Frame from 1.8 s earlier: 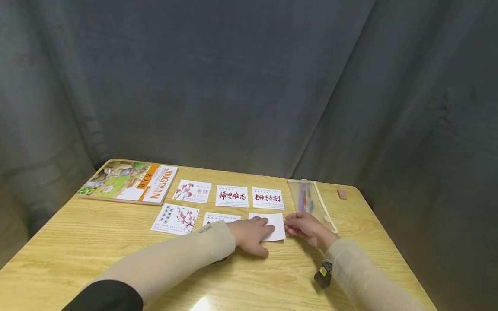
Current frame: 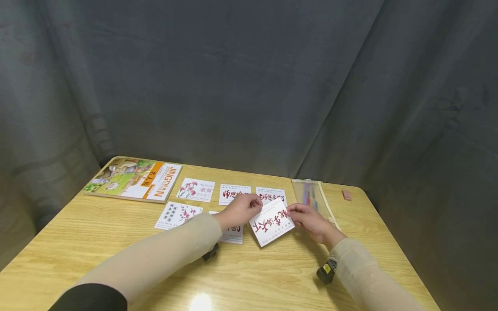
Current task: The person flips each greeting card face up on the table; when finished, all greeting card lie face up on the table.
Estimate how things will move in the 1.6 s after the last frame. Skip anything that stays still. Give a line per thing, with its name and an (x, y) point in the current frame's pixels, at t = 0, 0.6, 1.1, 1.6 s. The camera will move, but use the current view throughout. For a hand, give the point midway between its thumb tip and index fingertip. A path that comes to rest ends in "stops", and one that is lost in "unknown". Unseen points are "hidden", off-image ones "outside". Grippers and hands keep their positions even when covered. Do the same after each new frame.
white greeting card with red calligraphy 桃李满天下: (272, 223) (274, 216) (271, 191) hidden
right hand: (289, 215) (290, 203) (291, 206) unknown

